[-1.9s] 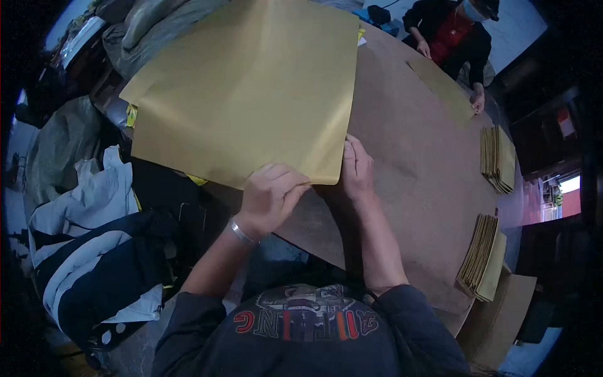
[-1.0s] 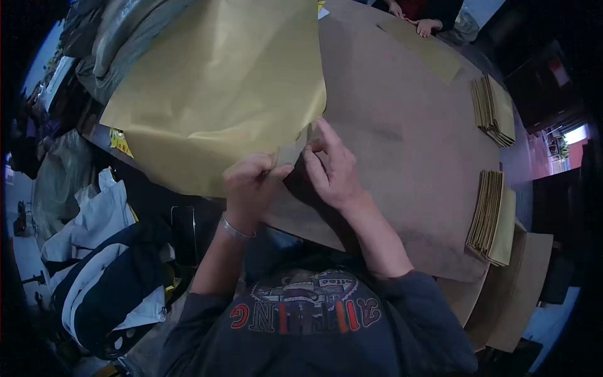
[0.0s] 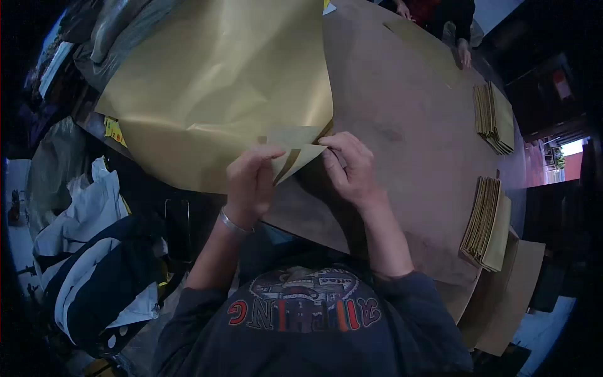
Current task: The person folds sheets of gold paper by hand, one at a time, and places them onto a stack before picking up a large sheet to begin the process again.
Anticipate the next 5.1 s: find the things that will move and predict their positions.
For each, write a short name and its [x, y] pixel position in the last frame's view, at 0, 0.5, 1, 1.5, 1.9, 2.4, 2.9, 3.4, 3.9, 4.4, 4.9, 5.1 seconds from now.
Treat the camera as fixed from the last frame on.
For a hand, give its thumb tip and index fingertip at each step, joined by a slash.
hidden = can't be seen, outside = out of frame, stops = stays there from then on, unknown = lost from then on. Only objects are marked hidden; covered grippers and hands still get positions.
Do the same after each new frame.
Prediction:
large gold paper sheets: [229, 85] [226, 85] [223, 89] [204, 95] [180, 95] [166, 72] [169, 69] [174, 65] [174, 58] stops
left hand: [265, 150]/[268, 141] [299, 172]/[293, 168] [302, 176]/[300, 170] [218, 204]/[228, 196] [110, 154]/[118, 139] [84, 110]/[90, 103] [198, 160]/[184, 125] [198, 146]/[192, 134] [190, 129]/[184, 116] [192, 135]/[192, 119] [190, 124]/[190, 118] [188, 123]/[188, 117]
right hand: [324, 152]/[322, 141] [328, 151]/[329, 132] [329, 157]/[334, 132] [327, 149]/[322, 135] [300, 134]/[296, 120] [204, 135]/[193, 131] [219, 116]/[215, 114] [223, 120]/[219, 116] [224, 107]/[223, 102] [224, 116]/[221, 111] [218, 120]/[217, 109] [209, 117]/[208, 106]

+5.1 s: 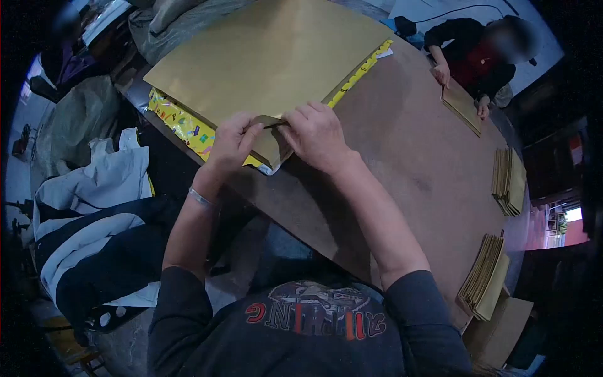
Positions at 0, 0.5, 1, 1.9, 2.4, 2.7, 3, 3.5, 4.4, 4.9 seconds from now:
large gold paper sheets: [267, 57] [264, 51] [273, 57] [272, 60] [269, 81] [270, 87] [272, 86] [274, 89] [274, 94] [273, 95]
left hand: [259, 128]/[259, 122] [270, 131]/[265, 109] [273, 134]/[279, 127] [287, 127]/[294, 120] [288, 174]/[293, 158] [289, 166]/[288, 161] [282, 147]/[278, 148] [280, 170]/[292, 153] stops
right hand: [285, 129]/[288, 119] [270, 122]/[271, 96] [344, 107]/[345, 104] [307, 121]/[325, 104] [324, 159]/[346, 126] [322, 167]/[338, 134] [316, 180]/[328, 151] [316, 177]/[315, 164] [304, 187]/[324, 153] [301, 187]/[321, 154]

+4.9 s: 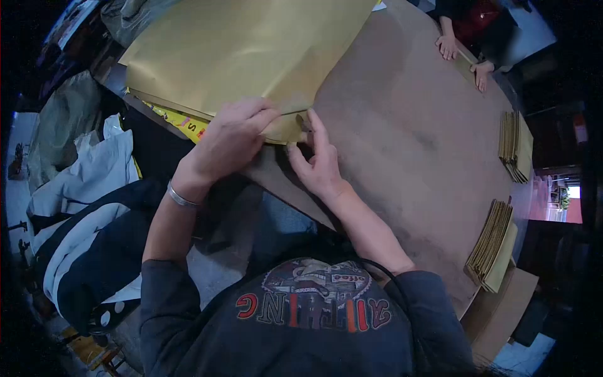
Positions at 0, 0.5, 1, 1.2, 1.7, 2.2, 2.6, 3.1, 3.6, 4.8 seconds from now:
large gold paper sheets: [247, 49] [245, 45] [246, 41] [244, 40] [241, 40] [250, 41] [251, 41] [249, 31] [258, 12] [265, 47]
large gold paper sheets: hidden hidden hidden hidden hidden [297, 111] [291, 109] [275, 123] [268, 113] [302, 172]
left hand: [264, 132]/[276, 115] [261, 104]/[260, 104] [263, 119]/[270, 106] [269, 116]/[269, 106] [266, 107]/[261, 104] [272, 117]/[261, 113] [267, 110]/[255, 113] [257, 94]/[253, 92] [238, 79]/[237, 76] [328, 240]/[337, 235]
right hand: [289, 149]/[310, 110] [296, 147]/[308, 114] [302, 117]/[298, 103] [295, 109]/[294, 92] [296, 126]/[294, 116] [299, 119]/[301, 117] [319, 97]/[321, 115] [306, 107]/[314, 122] [295, 109]/[298, 123] [392, 84]/[389, 100]

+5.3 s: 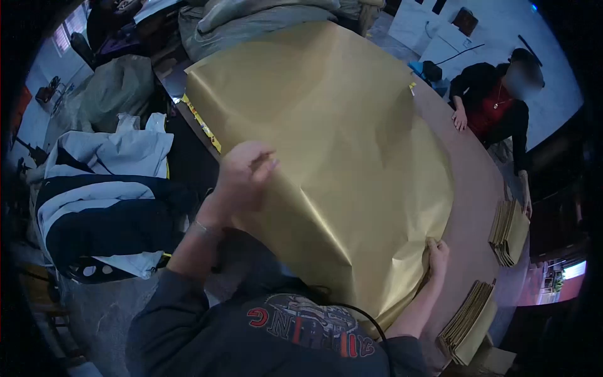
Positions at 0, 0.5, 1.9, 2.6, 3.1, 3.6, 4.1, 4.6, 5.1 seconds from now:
large gold paper sheets: [301, 108] [292, 117] [315, 90] [311, 87] [290, 76] [293, 76] [300, 78] [308, 84] [308, 84]
large gold paper sheets: [363, 226] [362, 231] [375, 212] [374, 213] [368, 209] [371, 207] [375, 222] [380, 233] [392, 235]
left hand: [272, 161]/[270, 151] [231, 148]/[222, 141] [230, 54]/[220, 49] [289, 136]/[285, 126] [302, 133]/[293, 125] [319, 106]/[317, 92] [273, 108]/[274, 99] [362, 180]/[360, 157] [357, 173]/[345, 163]
right hand: [430, 239]/[426, 241] [433, 243]/[431, 242] [436, 263]/[433, 264] [439, 263]/[436, 265] [438, 263]/[437, 263] [437, 262]/[437, 264] [439, 263]/[437, 265] [438, 282]/[436, 285] [438, 282]/[435, 285]

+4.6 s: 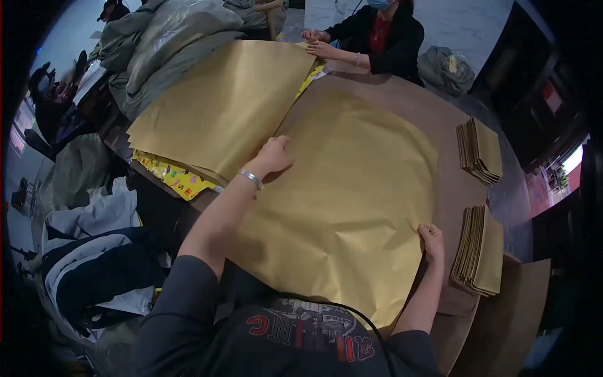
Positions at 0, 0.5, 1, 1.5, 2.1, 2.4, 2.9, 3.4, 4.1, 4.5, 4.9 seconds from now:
large gold paper sheets: [339, 203] [348, 199] [351, 206] [355, 222] [352, 209] [347, 202] [365, 212] [375, 218] [369, 215] [375, 209] [374, 206]
left hand: [294, 161]/[287, 143] [290, 157]/[278, 154] [282, 141]/[280, 148] [287, 147]/[291, 161] [301, 145]/[299, 148] [316, 162]/[309, 147] [318, 269]/[332, 255] [372, 294]/[390, 264] [386, 300]/[399, 290] [396, 274]/[390, 274] [398, 275]/[392, 274]
right hand: [420, 225]/[419, 229] [419, 225]/[419, 230] [435, 225]/[430, 237] [453, 234]/[447, 241] [452, 219]/[450, 226] [447, 195]/[450, 202] [444, 213]/[437, 218] [462, 259]/[453, 241] [445, 266]/[436, 251] [453, 275]/[447, 264] [427, 269]/[428, 260]

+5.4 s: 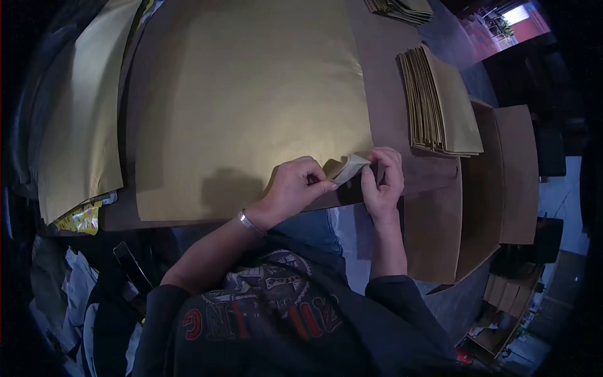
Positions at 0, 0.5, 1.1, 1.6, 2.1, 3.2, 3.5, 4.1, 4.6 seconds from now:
large gold paper sheets: [250, 106] [249, 110] [246, 109] [245, 103] [230, 121] [187, 145] [176, 147] [168, 151] [157, 162]
left hand: [333, 187]/[320, 184] [335, 189]/[319, 184] [336, 197]/[322, 189] [320, 209]/[327, 197] [163, 163]/[146, 148] [133, 219]/[136, 215] [132, 219]/[136, 212] [127, 218]/[130, 206] [142, 231]/[130, 212]
right hand: [367, 168]/[373, 153] [364, 174]/[369, 156] [377, 169]/[379, 155] [311, 161]/[312, 138] [321, 157]/[327, 132] [287, 166]/[277, 155] [280, 169]/[264, 160] [269, 172]/[251, 160] [247, 180]/[232, 168]

